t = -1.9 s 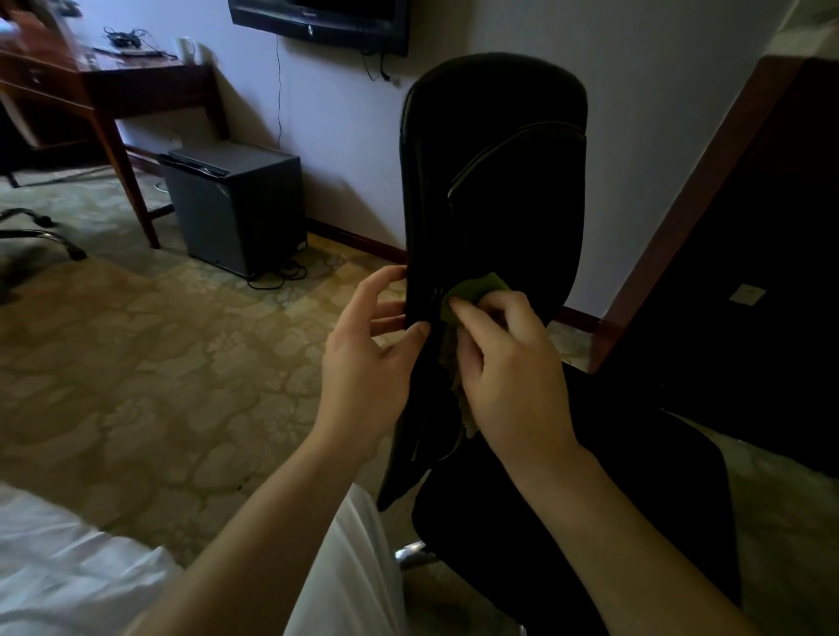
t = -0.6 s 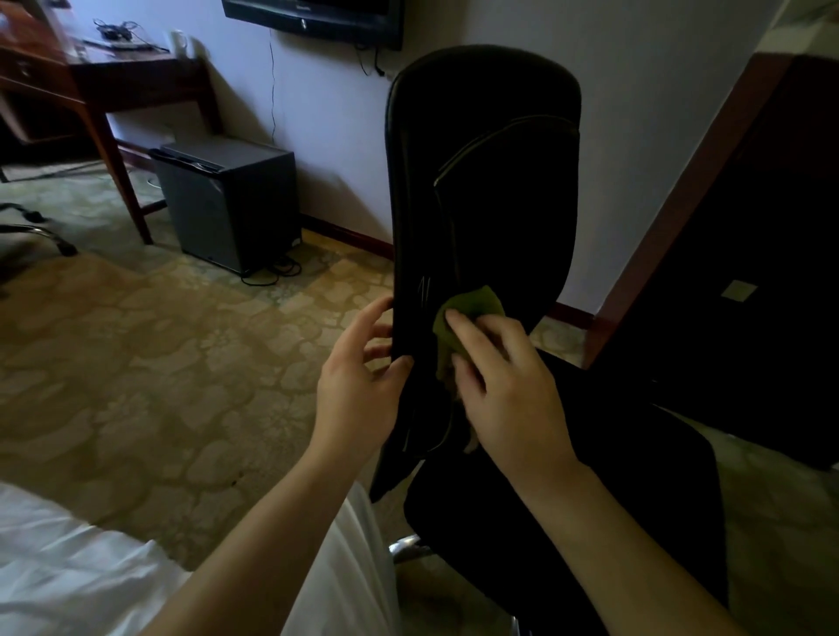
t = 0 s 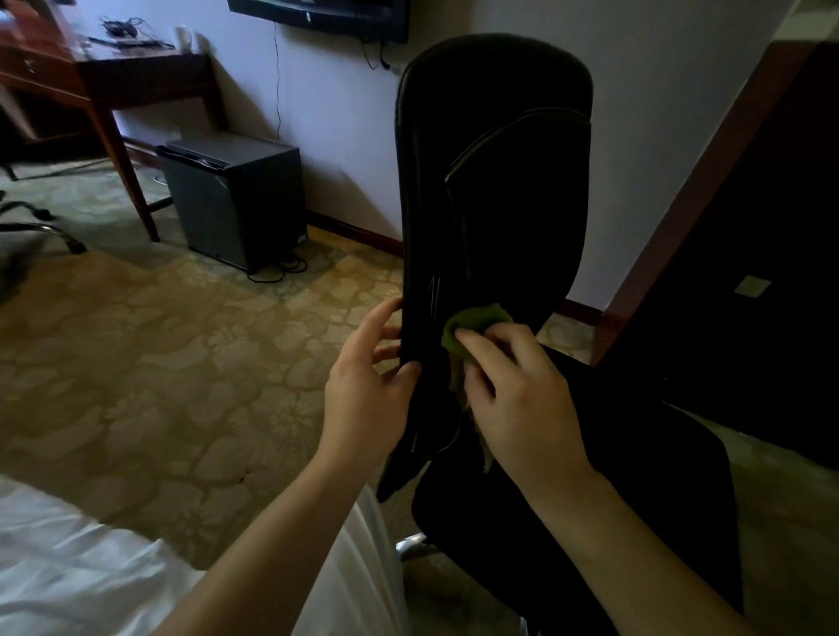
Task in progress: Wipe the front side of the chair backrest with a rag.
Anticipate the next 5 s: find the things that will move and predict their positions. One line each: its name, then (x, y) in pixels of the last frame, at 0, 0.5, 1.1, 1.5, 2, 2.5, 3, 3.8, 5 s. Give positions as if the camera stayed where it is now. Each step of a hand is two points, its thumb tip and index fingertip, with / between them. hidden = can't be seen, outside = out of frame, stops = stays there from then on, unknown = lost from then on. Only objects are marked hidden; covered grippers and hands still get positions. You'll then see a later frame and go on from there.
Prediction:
green cleaning rag: (469, 334) (466, 348) (466, 341) (478, 324) (469, 336) (479, 351) (470, 379) (474, 350) (477, 399)
right hand: (472, 364)/(469, 329) (464, 379)/(462, 343) (467, 371)/(465, 336) (479, 352)/(480, 314) (471, 360)/(468, 326) (481, 378)/(481, 339) (474, 397)/(467, 369) (475, 377)/(468, 340) (478, 422)/(477, 383)

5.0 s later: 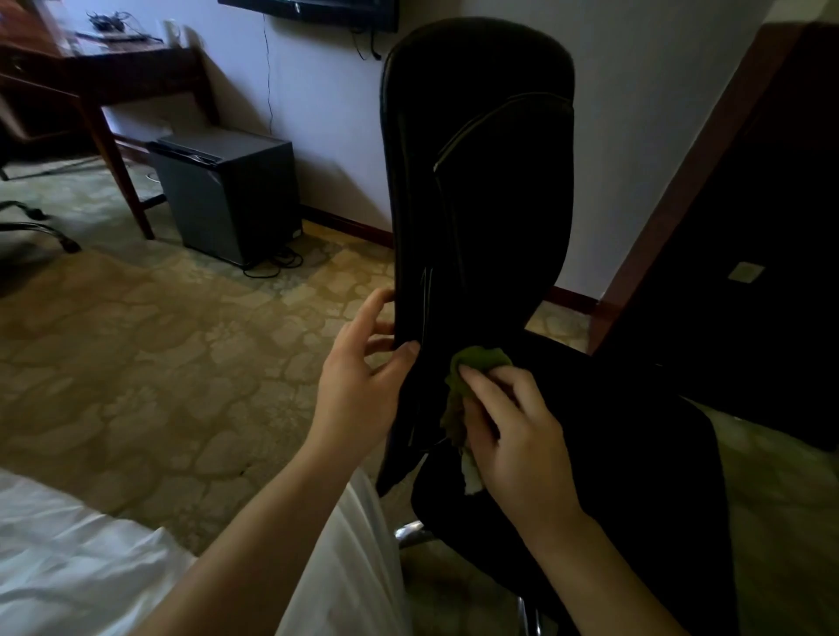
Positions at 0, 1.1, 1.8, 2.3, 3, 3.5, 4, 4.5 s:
green cleaning rag: (468, 382) (460, 378) (462, 384) (469, 418) (448, 384) (464, 398) (458, 386) (460, 376)
left hand: (415, 340)/(403, 285) (412, 352)/(400, 287) (408, 363)/(405, 291) (408, 371)/(400, 300) (410, 364)/(398, 298) (417, 365)/(398, 299) stops
right hand: (469, 404)/(468, 366) (463, 397)/(458, 355) (465, 401)/(460, 363) (472, 419)/(470, 386) (448, 387)/(457, 360) (472, 391)/(493, 357) (459, 384)/(476, 367) (459, 372)/(477, 350)

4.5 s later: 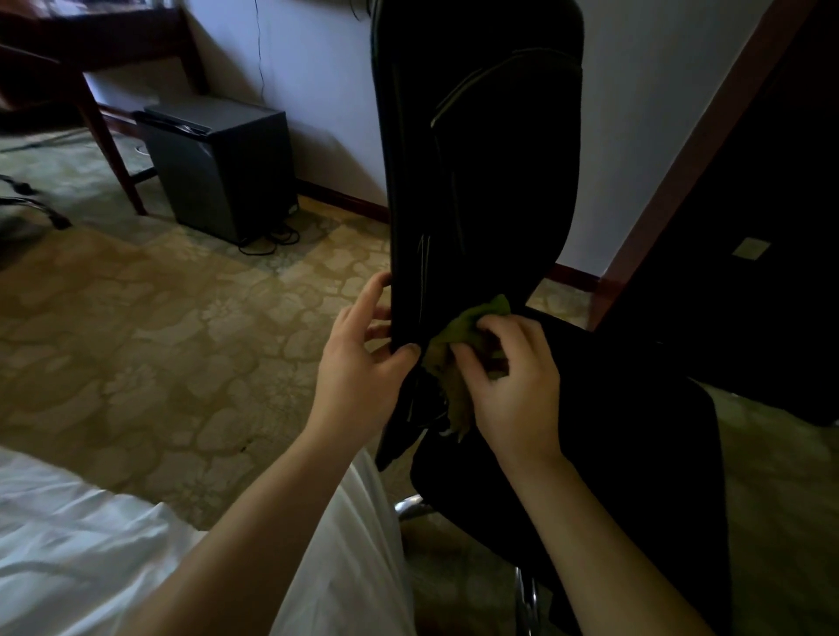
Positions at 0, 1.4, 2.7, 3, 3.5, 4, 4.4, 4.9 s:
green cleaning rag: (460, 351) (484, 407) (469, 391) (463, 413) (464, 412) (460, 441) (460, 418) (462, 450)
left hand: (416, 340)/(395, 269) (416, 366)/(400, 289) (405, 389)/(399, 325) (406, 392)/(398, 325) (404, 392)/(396, 330) (405, 395)/(399, 337) (408, 400)/(403, 339) (403, 410)/(391, 341)
right hand: (459, 347)/(479, 325) (486, 403)/(494, 376) (466, 381)/(485, 366) (462, 406)/(478, 392) (464, 402)/(486, 388) (460, 428)/(475, 414) (463, 404)/(484, 393) (462, 440)/(476, 427)

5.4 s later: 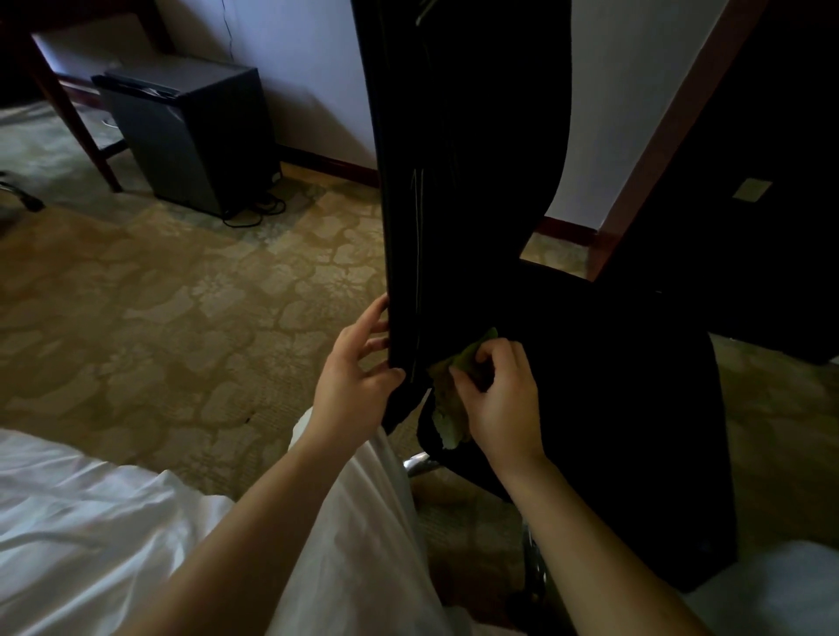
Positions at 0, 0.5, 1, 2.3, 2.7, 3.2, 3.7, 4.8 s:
green cleaning rag: (455, 383) (459, 386) (446, 393) (436, 173) (441, 214) (435, 190) (460, 245) (466, 250)
left hand: (396, 374)/(388, 293) (402, 388)/(391, 295) (402, 392)/(394, 295) (381, 170)/(381, 109) (389, 178)/(380, 99) (383, 202)/(377, 127) (380, 220)/(371, 146) (396, 236)/(380, 133)
right hand: (456, 369)/(477, 362) (465, 376)/(484, 369) (451, 378)/(474, 388) (441, 209)/(444, 162) (439, 251)/(440, 227) (434, 226)/(435, 185) (465, 287)/(463, 248) (475, 283)/(478, 234)

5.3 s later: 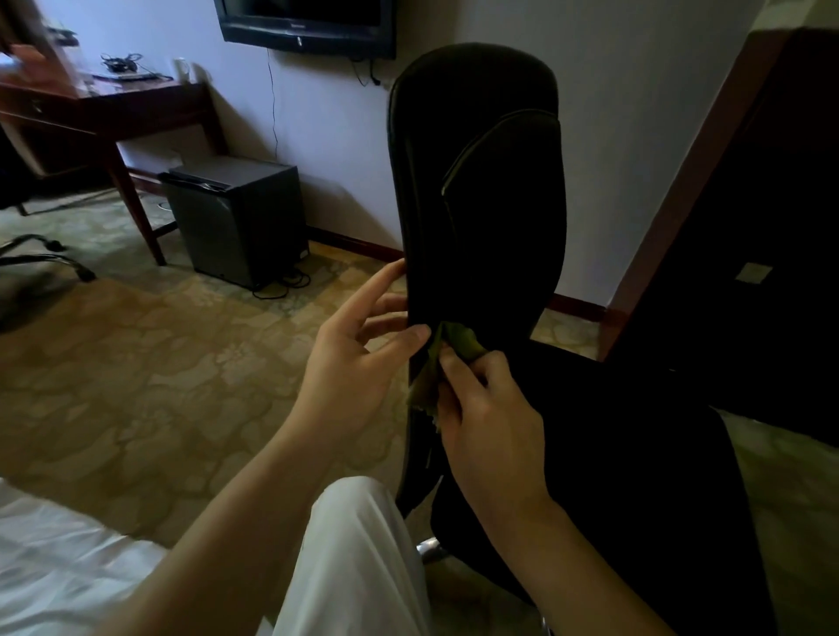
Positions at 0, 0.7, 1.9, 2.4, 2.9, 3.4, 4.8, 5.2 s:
green cleaning rag: (442, 358) (464, 338) (455, 375) (438, 375) (432, 441) (433, 395) (432, 433) (455, 465)
left hand: (420, 331)/(406, 261) (423, 340)/(416, 281) (419, 343)/(411, 297) (417, 340)/(414, 294) (416, 347)/(413, 298) (419, 343)/(412, 293) (421, 357)/(420, 306) (426, 406)/(427, 356)
right hand: (439, 392)/(446, 355) (466, 364)/(475, 319) (462, 387)/(472, 350) (430, 387)/(446, 344) (436, 455)/(439, 422) (438, 407)/(451, 372) (427, 457)/(440, 432) (462, 474)/(466, 450)

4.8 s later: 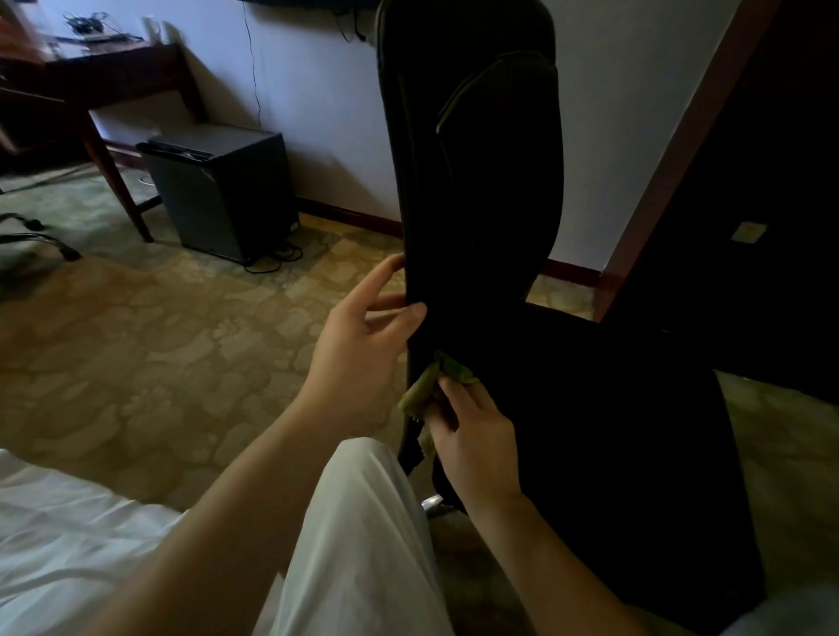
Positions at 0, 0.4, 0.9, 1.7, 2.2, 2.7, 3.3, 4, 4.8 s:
green cleaning rag: (431, 389) (456, 418) (440, 386) (448, 439) (430, 417) (451, 451) (515, 317) (471, 126) (465, 94)
left hand: (419, 310)/(417, 257) (425, 361)/(425, 311) (421, 364)/(417, 318) (424, 367)/(418, 324) (422, 370)/(413, 324) (420, 369)/(417, 329) (400, 288)/(402, 238) (405, 140)/(385, 79) (402, 136)/(388, 73)
right hand: (428, 412)/(440, 388) (462, 426)/(466, 404) (449, 409)/(446, 385) (462, 445)/(463, 415) (429, 437)/(433, 406) (462, 459)/(465, 436) (535, 321)/(525, 294) (491, 136)/(485, 90) (443, 135)/(439, 132)

